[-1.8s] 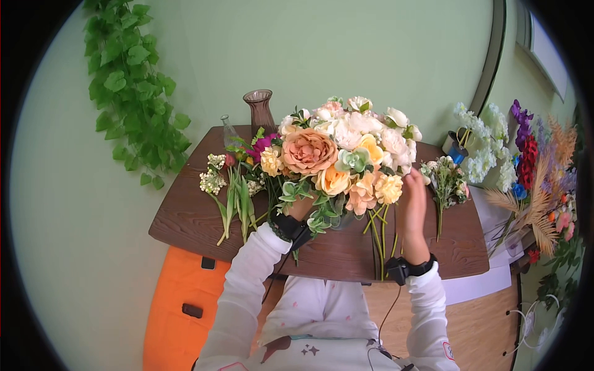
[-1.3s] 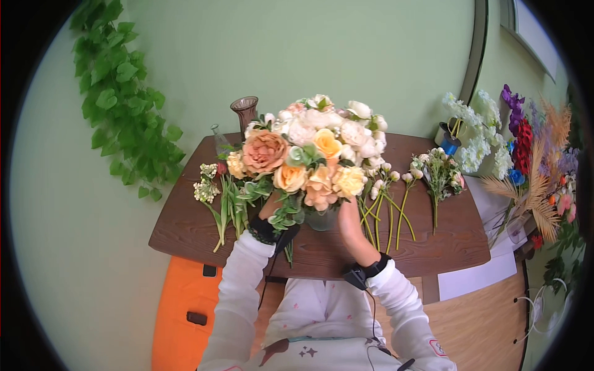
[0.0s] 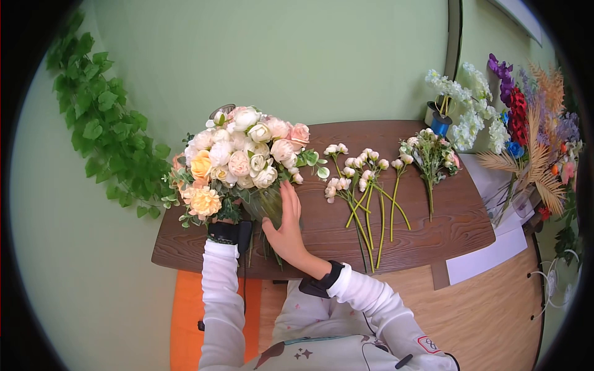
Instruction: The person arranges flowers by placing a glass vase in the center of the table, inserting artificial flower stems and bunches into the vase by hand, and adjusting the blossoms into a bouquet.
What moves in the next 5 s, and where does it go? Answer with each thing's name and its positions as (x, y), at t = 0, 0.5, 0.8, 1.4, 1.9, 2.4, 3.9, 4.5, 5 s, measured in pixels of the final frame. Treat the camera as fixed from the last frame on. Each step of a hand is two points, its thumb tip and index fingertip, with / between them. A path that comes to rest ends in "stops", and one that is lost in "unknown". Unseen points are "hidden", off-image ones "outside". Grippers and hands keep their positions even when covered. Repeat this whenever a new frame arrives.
glass vase with peach and white bouquet: (243, 169) (253, 170) (262, 172) hidden hidden hidden hidden (289, 167) (288, 165)
right hand: (268, 219)/(283, 184) (270, 218)/(298, 185) (275, 218)/(304, 183) (397, 159)/(400, 150) (418, 175)/(426, 172) (422, 177)/(435, 172) (374, 138)/(352, 141) (348, 177)/(343, 157) (335, 194)/(334, 172)

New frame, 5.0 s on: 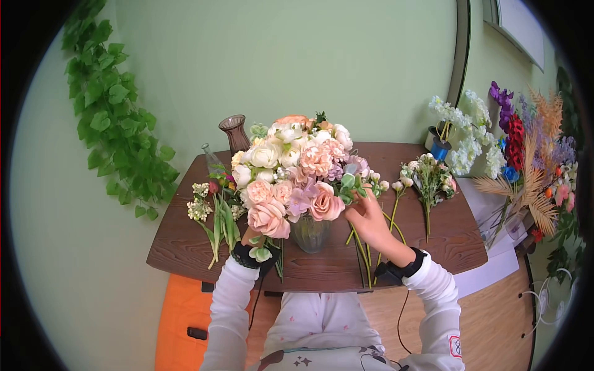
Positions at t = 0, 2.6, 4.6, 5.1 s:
white rosebud bunch with green leaves: (426, 181) (426, 181) (443, 178) (426, 178)
small pink flower bunch with leaves: (444, 185) (444, 185) (430, 175) (409, 174)
right hand: (341, 211)/(342, 191) (338, 178)/(334, 163) (435, 195)/(439, 196) (415, 200)/(419, 198)

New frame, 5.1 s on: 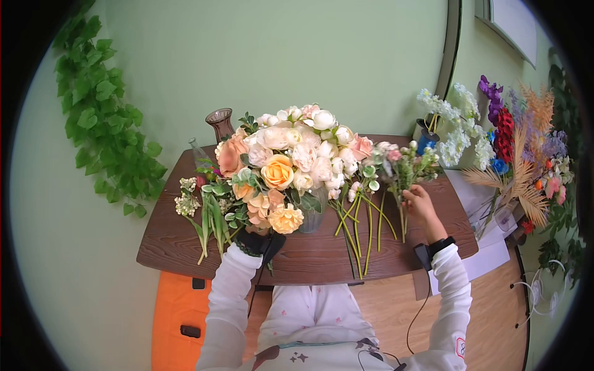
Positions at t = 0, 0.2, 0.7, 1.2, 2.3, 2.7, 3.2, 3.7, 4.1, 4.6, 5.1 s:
white rosebud bunch with green leaves: (414, 169) (401, 175) (393, 179) (391, 180) (411, 157) (417, 169) (412, 171) (421, 180) (423, 185) (417, 188) (439, 193)
small pink flower bunch with leaves: (397, 165) (383, 175) (390, 188) (392, 188) (402, 184) (395, 181) (392, 176) stops
right hand: (404, 191)/(407, 189) (384, 201)/(390, 198) (380, 199)/(374, 203) (377, 203)/(376, 204) (377, 203)/(381, 197) (383, 202)/(383, 197) (398, 197)/(392, 191) (410, 208)/(404, 200) (400, 207)/(398, 198) (393, 203)/(385, 196) (415, 200)/(405, 189)

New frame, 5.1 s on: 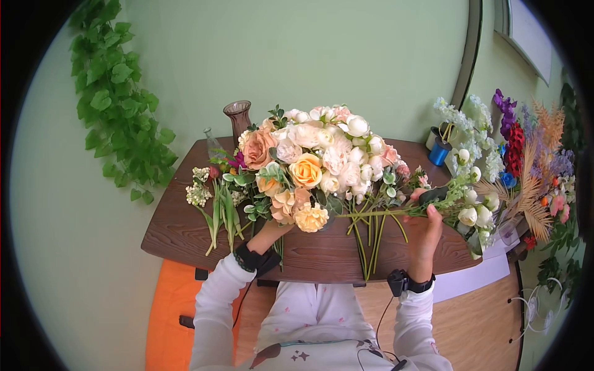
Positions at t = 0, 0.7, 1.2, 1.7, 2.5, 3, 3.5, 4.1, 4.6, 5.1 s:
white rosebud bunch with green leaves: (459, 199) (458, 210) (414, 211) (392, 185) (373, 192) (360, 215) (363, 218) (346, 215) (352, 200) (347, 194)
right hand: (431, 205)/(422, 194) (408, 199)/(411, 184) (399, 219)/(406, 196) (416, 238)/(423, 219) (383, 184)/(387, 163) (353, 186)/(356, 166) (354, 202)/(351, 183) (340, 201)/(342, 189) (338, 197)/(337, 178) (354, 220)/(354, 203)

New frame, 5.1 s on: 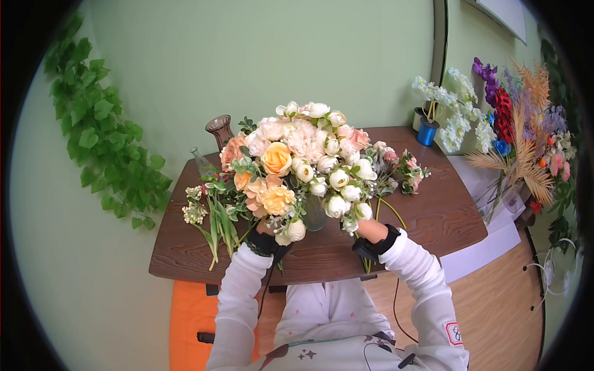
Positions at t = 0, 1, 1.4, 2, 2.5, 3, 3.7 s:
white rosebud bunch with green leaves: (332, 190) (330, 195) (335, 198) (332, 194) (331, 198) (330, 201) (328, 201)
right hand: (344, 215)/(341, 198) (313, 222)/(308, 210) (310, 217)/(305, 205) (314, 213)/(309, 205) (314, 216)/(307, 202) (317, 221)/(309, 207) (327, 225)/(320, 212)

